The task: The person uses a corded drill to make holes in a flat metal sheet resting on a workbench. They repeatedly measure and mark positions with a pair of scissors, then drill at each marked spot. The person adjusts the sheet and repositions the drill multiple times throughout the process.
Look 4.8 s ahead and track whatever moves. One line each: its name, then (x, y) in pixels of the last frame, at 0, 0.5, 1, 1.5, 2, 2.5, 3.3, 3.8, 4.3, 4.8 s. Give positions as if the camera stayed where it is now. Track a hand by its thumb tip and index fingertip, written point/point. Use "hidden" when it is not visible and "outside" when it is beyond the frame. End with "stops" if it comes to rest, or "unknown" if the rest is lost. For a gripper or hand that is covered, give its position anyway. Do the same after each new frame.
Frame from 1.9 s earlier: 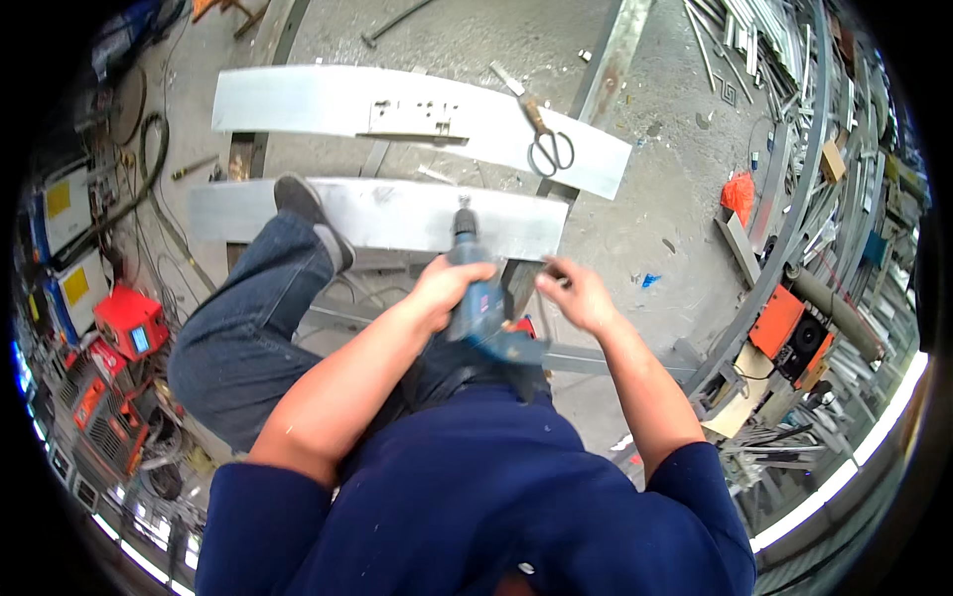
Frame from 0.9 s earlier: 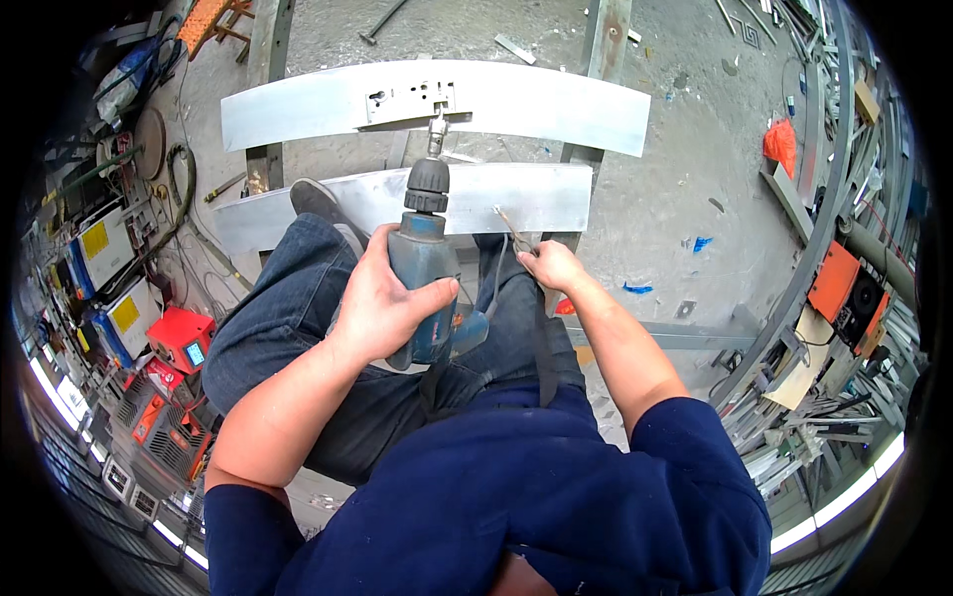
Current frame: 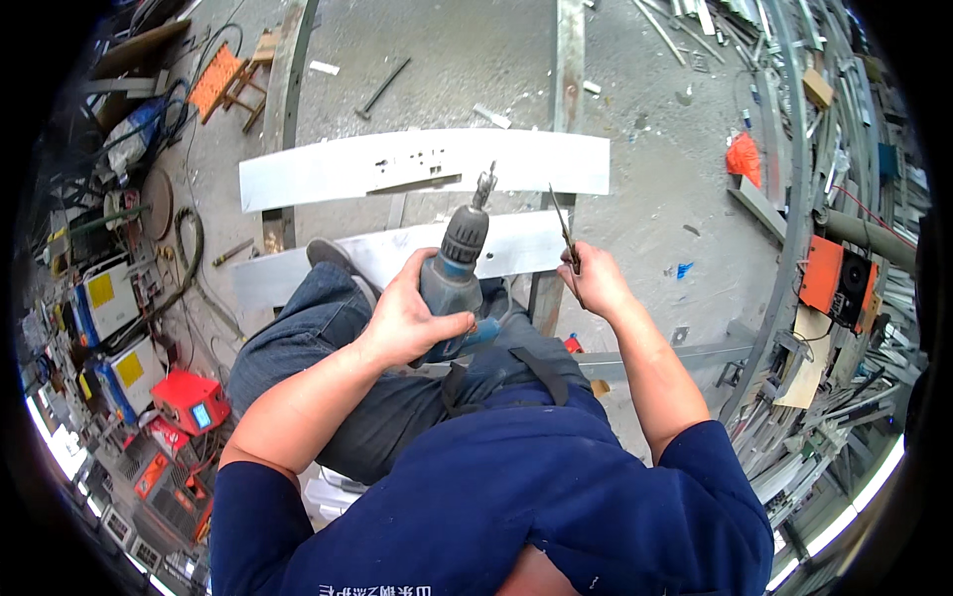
blue and grey corded drill: (453, 283) (464, 266) (446, 290) (446, 304) (440, 331) (447, 339) (444, 343) (443, 346) (445, 345) (445, 353)
large rusty scissors: (570, 246) (522, 239) (477, 265) (507, 259) (540, 285) (536, 292) (541, 302) (537, 293) (527, 294) (566, 303)
left hand: (470, 317)/(451, 260) (471, 261)/(467, 237) (439, 200)/(470, 222) (468, 257)/(469, 260) (487, 301)/(475, 300) (493, 310)/(478, 306) (496, 313)/(474, 303) (495, 316)/(473, 303) (501, 318)/(470, 294) (488, 325)/(489, 325)
right hand: (557, 269)/(569, 260) (487, 261)/(488, 249) (461, 297)/(446, 279) (486, 264)/(485, 285) (518, 314)/(561, 276) (512, 315)/(571, 285) (522, 306)/(561, 319) (519, 317)/(571, 287) (518, 309)/(564, 304) (543, 306)/(565, 308)

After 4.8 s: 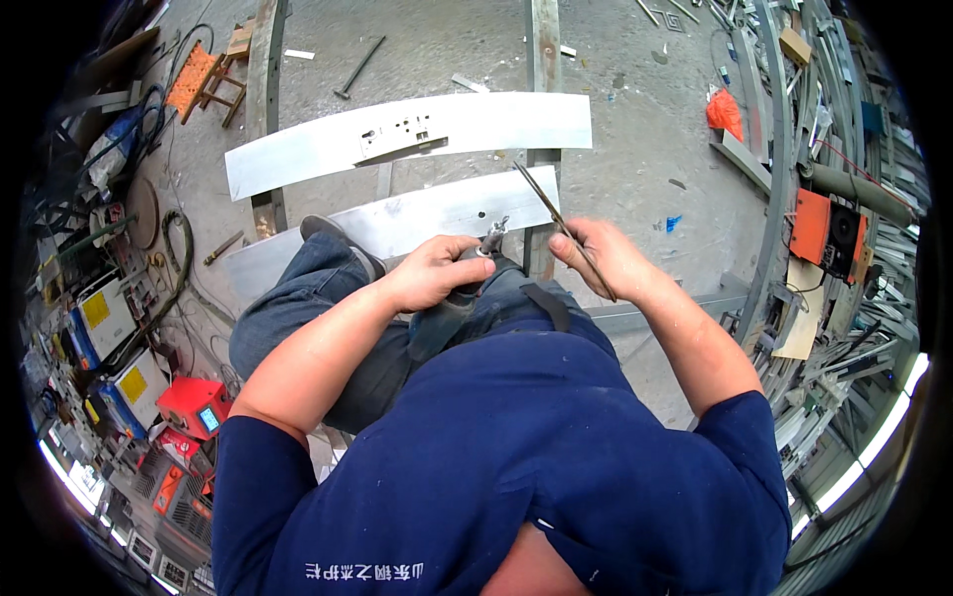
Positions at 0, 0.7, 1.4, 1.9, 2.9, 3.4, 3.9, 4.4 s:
blue and grey corded drill: (451, 301) (458, 303) (457, 300) (459, 307) (461, 312) (460, 309) (456, 307) (473, 277)
large rusty scissors: (567, 232) (555, 257) (553, 260) (547, 259) (551, 259) (554, 260) (565, 262) (564, 196)
left hand: (491, 267)/(491, 270) (509, 270)/(495, 264) (499, 263)/(499, 270) (507, 271)/(503, 270) (509, 277)/(500, 275) (504, 275)/(498, 276) (505, 276)/(499, 271) (495, 296)/(487, 280)
right hand: (543, 245)/(563, 250) (541, 295)/(584, 261) (533, 296)/(566, 279) (536, 291)/(581, 269) (541, 291)/(583, 267) (540, 299)/(575, 269) (540, 284)/(572, 286) (549, 214)/(588, 219)

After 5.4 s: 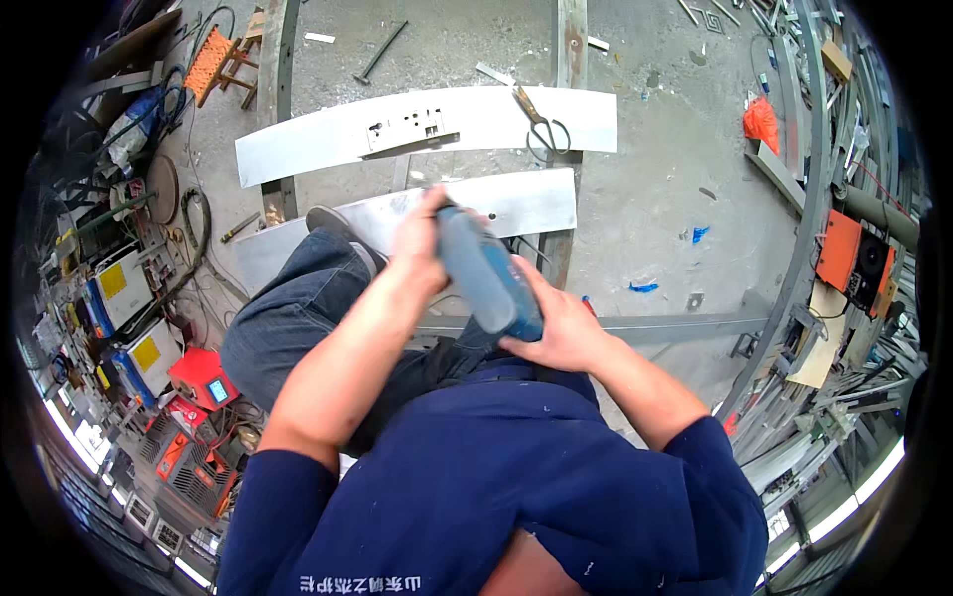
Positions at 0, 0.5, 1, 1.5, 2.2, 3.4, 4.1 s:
blue and grey corded drill: (481, 273) (572, 288) (567, 270) (572, 269) (572, 261) (582, 251) (581, 257)
left hand: (440, 193)/(456, 210) (572, 243)/(578, 259) (564, 231)/(570, 244) (563, 230)/(570, 246) (563, 222)/(573, 238) stops
right hand: (502, 357)/(501, 265) (599, 330)/(597, 273) (598, 305)/(586, 250) (602, 304)/(588, 248) (596, 295)/(591, 244) (607, 278)/(594, 234) (610, 286)/(596, 240)

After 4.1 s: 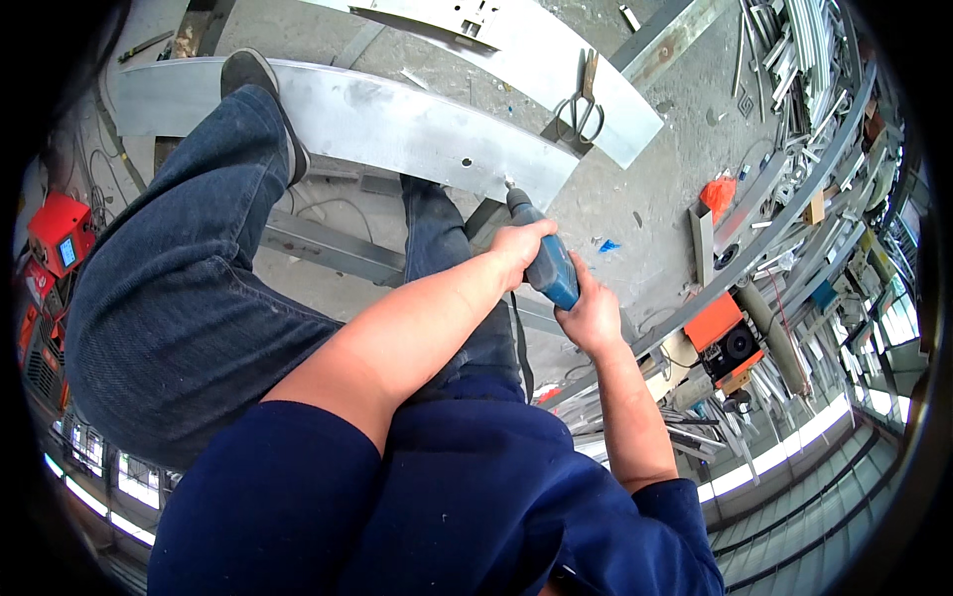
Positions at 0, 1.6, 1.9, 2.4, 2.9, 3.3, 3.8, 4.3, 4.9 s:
blue and grey corded drill: (546, 261) (546, 242) (543, 237) (543, 237) (535, 236) (528, 227) (523, 221) (518, 214) (517, 211)
left hand: (555, 223)/(548, 236) (547, 203)/(552, 219) (545, 201)/(550, 218) (546, 198)/(548, 213) (538, 195)/(543, 212) (530, 193)/(540, 215) unknown
right hand: (565, 308)/(573, 254) (575, 285)/(574, 231) (575, 283)/(571, 229) (572, 278)/(571, 226) (565, 277)/(561, 226) (558, 270)/(558, 233) (529, 251)/(528, 232) stops

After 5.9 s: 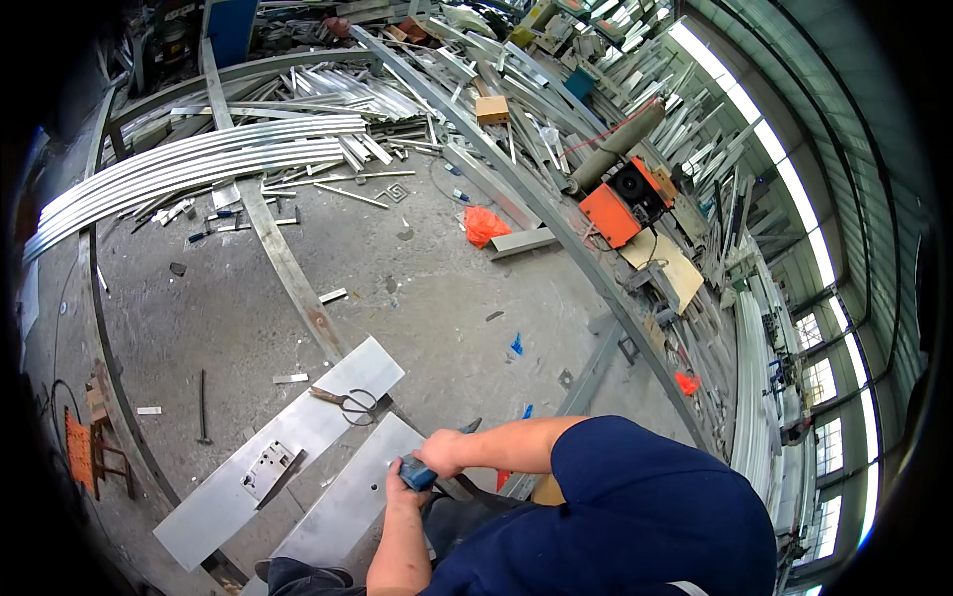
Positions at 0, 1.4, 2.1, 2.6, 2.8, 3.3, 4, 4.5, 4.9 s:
right hand: (445, 469)/(428, 458) (442, 460)/(424, 451) (433, 467)/(421, 458) (433, 464)/(420, 458) (441, 467)/(420, 458) (445, 473)/(425, 458) (449, 456)/(421, 446) (441, 446)/(416, 440) (445, 447)/(418, 441)

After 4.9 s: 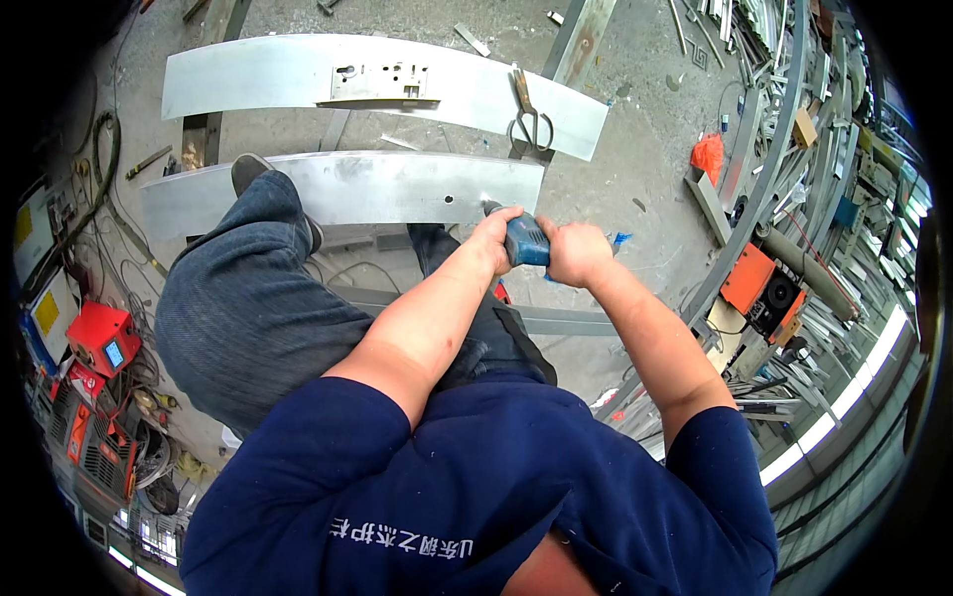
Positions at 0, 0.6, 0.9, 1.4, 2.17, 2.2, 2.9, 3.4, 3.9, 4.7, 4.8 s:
right hand: (561, 259)/(544, 223) (555, 275)/(543, 233) (555, 273)/(541, 230) (563, 256)/(546, 220) (557, 267)/(543, 228) (557, 268)/(542, 227) (555, 281)/(545, 232) (548, 281)/(545, 219) (558, 267)/(542, 226) stops

